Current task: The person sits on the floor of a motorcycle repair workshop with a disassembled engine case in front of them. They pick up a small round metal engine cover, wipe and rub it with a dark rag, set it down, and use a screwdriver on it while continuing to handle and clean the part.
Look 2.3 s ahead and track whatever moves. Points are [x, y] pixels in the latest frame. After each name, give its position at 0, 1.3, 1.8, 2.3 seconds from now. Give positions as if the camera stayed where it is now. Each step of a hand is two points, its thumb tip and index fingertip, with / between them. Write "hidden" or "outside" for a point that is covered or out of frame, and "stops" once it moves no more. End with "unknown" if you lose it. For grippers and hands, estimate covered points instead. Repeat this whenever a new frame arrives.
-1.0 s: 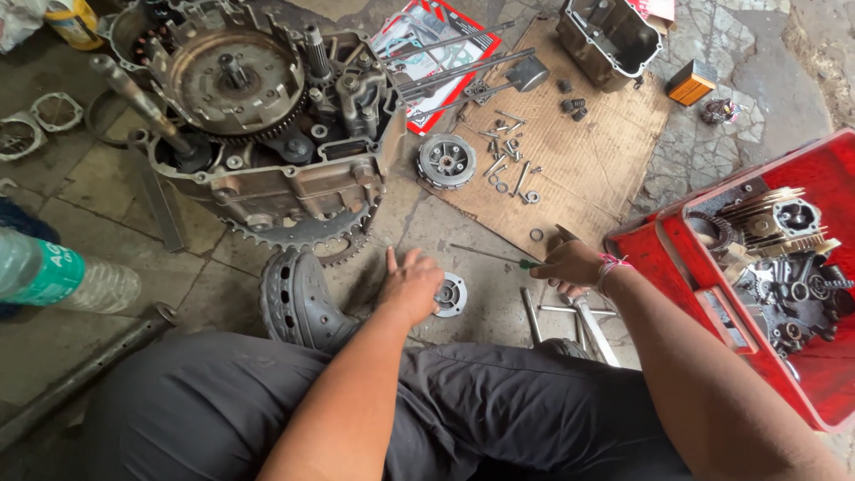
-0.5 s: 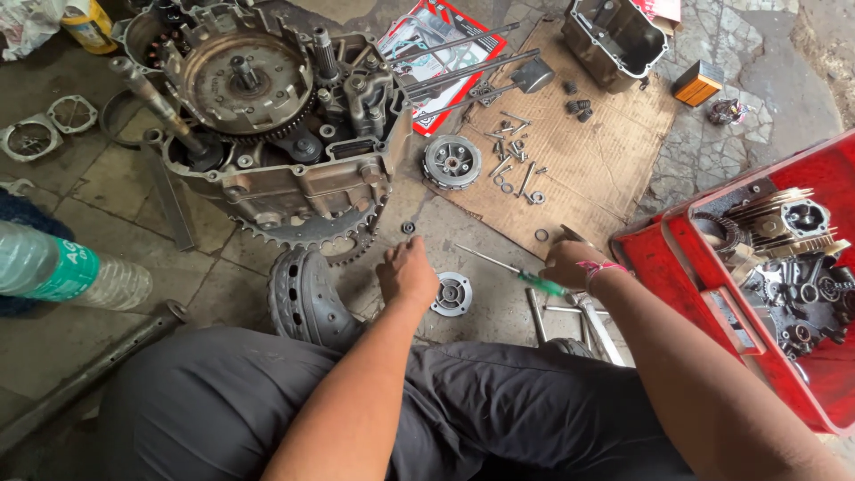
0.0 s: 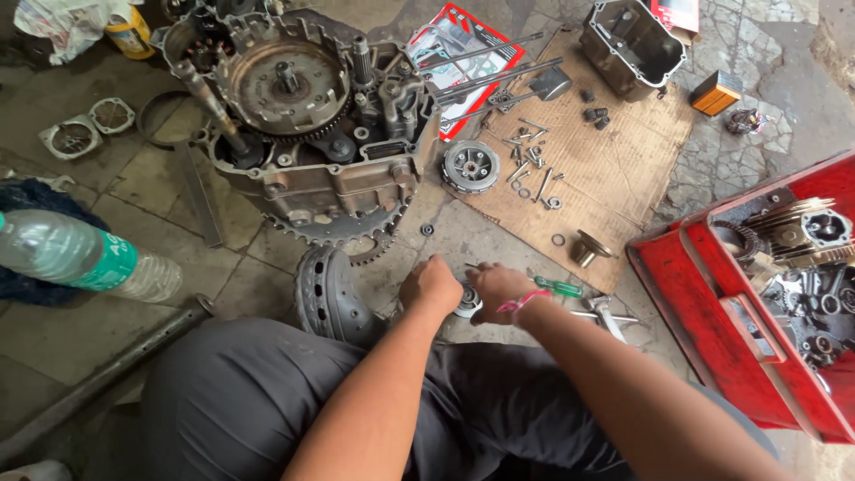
small round metal engine cover: [468, 299] [444, 259] [471, 255] [476, 262]
left hand: [447, 282]/[439, 271] [433, 215]/[453, 237] [455, 210]/[495, 231] [463, 216]/[501, 228]
right hand: [474, 325]/[470, 276] outside [693, 460]/[698, 431] unknown

